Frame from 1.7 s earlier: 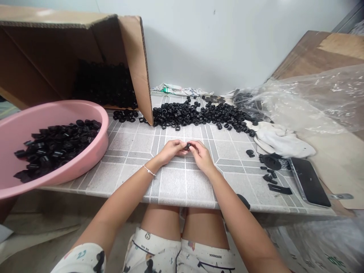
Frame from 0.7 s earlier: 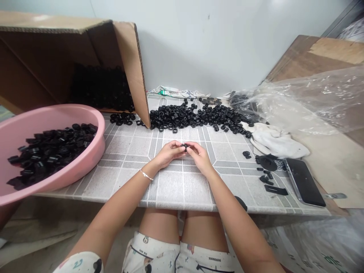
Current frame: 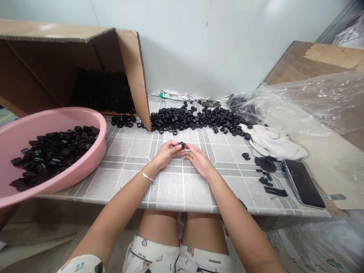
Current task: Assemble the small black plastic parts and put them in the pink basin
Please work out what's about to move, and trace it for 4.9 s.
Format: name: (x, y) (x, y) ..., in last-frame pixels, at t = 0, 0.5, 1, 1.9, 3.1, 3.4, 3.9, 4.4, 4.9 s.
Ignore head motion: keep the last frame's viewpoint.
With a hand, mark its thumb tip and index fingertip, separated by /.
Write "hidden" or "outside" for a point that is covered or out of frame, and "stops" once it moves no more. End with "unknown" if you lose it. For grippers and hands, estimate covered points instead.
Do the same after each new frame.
small black plastic assembly: (182, 145) (184, 150) (186, 150) (189, 151) (174, 142) hidden hidden hidden hidden
small black plastic shell: hidden hidden hidden hidden hidden hidden (174, 132) (173, 140) (185, 141)
small black plastic insert: hidden hidden hidden hidden hidden hidden hidden (217, 130) (193, 138)
left hand: (183, 147)/(179, 146) (186, 151)/(181, 150) (185, 146)/(184, 151) (190, 156)/(189, 149) (173, 147)/(175, 141) (85, 138)/(45, 118) (174, 138)/(175, 134) (175, 143)/(174, 142) (187, 144)/(186, 137)
right hand: (191, 147)/(185, 145) (186, 150)/(186, 149) (190, 147)/(189, 153) (192, 146)/(192, 156) (196, 144)/(187, 151) (199, 143)/(191, 144) (201, 140)/(199, 141) (213, 130)/(215, 128) (195, 137)/(197, 136)

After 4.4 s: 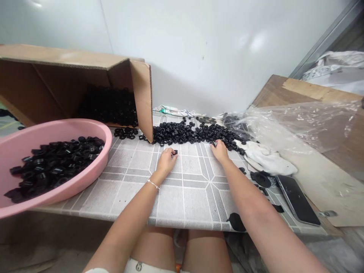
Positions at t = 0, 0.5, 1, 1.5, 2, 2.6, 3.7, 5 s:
small black plastic shell: (175, 152) (186, 154) (188, 156) (189, 157) (192, 161) (196, 157) (195, 156) (190, 156)
small black plastic insert: (215, 144) (194, 151) (190, 156) (191, 156) (193, 161) (197, 156) (196, 156) (191, 156)
left hand: (176, 156)/(175, 154) (189, 157)/(187, 150) (191, 161)/(188, 156) (192, 158)/(187, 159) (194, 161)/(191, 162) (195, 161)/(195, 157) (195, 156)/(192, 154) (191, 155)/(193, 154)
right hand: (212, 145)/(213, 142) (196, 151)/(198, 150) (191, 158)/(190, 155) (193, 158)/(188, 157) (192, 162)/(192, 166) (195, 158)/(194, 160) (193, 159)/(192, 155) (194, 156)/(193, 155)

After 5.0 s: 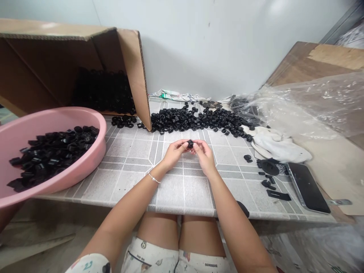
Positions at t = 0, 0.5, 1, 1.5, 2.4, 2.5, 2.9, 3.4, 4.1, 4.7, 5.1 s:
left hand: (190, 144)/(193, 143) (194, 148)/(194, 149) (194, 147)/(194, 147) (190, 145)/(192, 142) (193, 147)/(191, 146) (193, 148)/(191, 146) (194, 147)/(194, 143) (192, 148)/(192, 148) (192, 150)/(195, 144) (193, 149)/(193, 156) (194, 147)/(191, 159)
right hand: (194, 145)/(193, 143) (193, 147)/(193, 151) (195, 145)/(194, 149) (192, 147)/(193, 143) (195, 148)/(191, 146) (195, 148)/(191, 146) (196, 146)/(193, 141) (191, 148)/(192, 148) (198, 143)/(192, 145) (193, 145)/(193, 155) (193, 148)/(195, 160)

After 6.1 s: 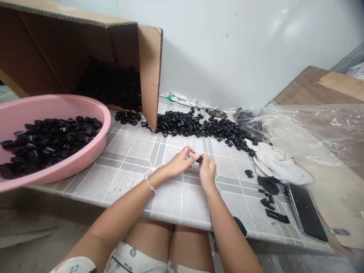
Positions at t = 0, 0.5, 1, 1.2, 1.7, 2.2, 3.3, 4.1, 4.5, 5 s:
small black plastic shell: (200, 159) (199, 156) (199, 157) (199, 157) (199, 158) (197, 158) (192, 153) (191, 154) (195, 158) (193, 149)
small black plastic insert: hidden hidden hidden hidden hidden hidden (197, 151) (193, 152) (197, 158) (194, 149)
left hand: (200, 156)/(197, 160) (199, 157)/(196, 163) (193, 158)/(190, 165) (199, 160)/(187, 167) (198, 164)/(202, 160) (204, 162)/(196, 161) (193, 150)/(192, 151) (192, 153)/(190, 153) (193, 159)/(193, 157) (190, 150)/(191, 150)
right hand: (206, 153)/(201, 165) (203, 151)/(201, 166) (193, 156)/(199, 168) (193, 158)/(198, 169) (204, 151)/(199, 160) (203, 152)/(202, 164) (198, 153)/(200, 147) (194, 156)/(193, 153) (202, 153)/(199, 160) (200, 158)/(199, 149)

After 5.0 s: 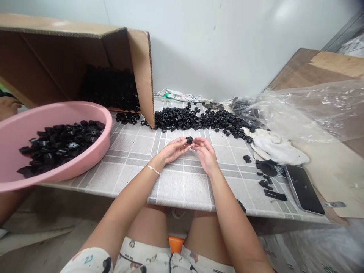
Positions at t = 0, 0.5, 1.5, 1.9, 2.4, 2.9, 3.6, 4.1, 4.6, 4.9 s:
small black plastic shell: (189, 140) (189, 141) (191, 143) (191, 146) (190, 148) (193, 149) (194, 147) (191, 149) (191, 139) (104, 113)
left hand: (187, 141)/(187, 141) (188, 141)/(189, 139) (190, 145)/(188, 144) (192, 146)/(190, 146) (193, 146)/(189, 148) (196, 150)/(192, 146) (196, 149)/(194, 147) (194, 143)/(190, 149) (192, 142)/(188, 137) (109, 114)/(110, 107)
right hand: (196, 148)/(195, 140) (197, 145)/(193, 140) (194, 145)/(192, 139) (190, 148)/(192, 153) (194, 146)/(193, 153) (197, 143)/(194, 152) (198, 143)/(197, 152) (195, 145)/(194, 152) (200, 141)/(194, 145) (192, 145)/(189, 146)

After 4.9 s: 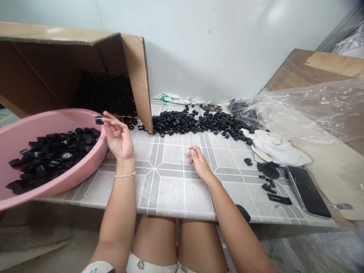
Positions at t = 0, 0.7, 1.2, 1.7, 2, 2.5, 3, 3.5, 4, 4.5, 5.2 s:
small black plastic shell: (100, 120) (91, 140) stops
small black plastic shell: hidden (160, 136) (174, 147) (190, 160) (186, 158) (185, 158) (186, 157) stops
small black plastic insert: hidden hidden (243, 138) (213, 149) (189, 151) (187, 155) stops
left hand: (105, 122)/(105, 115) (161, 139)/(165, 135) (181, 155)/(184, 157) (191, 164)/(192, 160) (188, 161)/(186, 157) stops
right hand: (192, 150)/(189, 151) (185, 156)/(185, 159) (244, 143)/(240, 143) (212, 149)/(211, 148) (187, 154)/(188, 150) (188, 157)/(187, 156) (192, 157)/(188, 155) (191, 158)/(188, 153) (187, 158)/(190, 158) (192, 158)/(191, 156) (193, 158)/(187, 153)

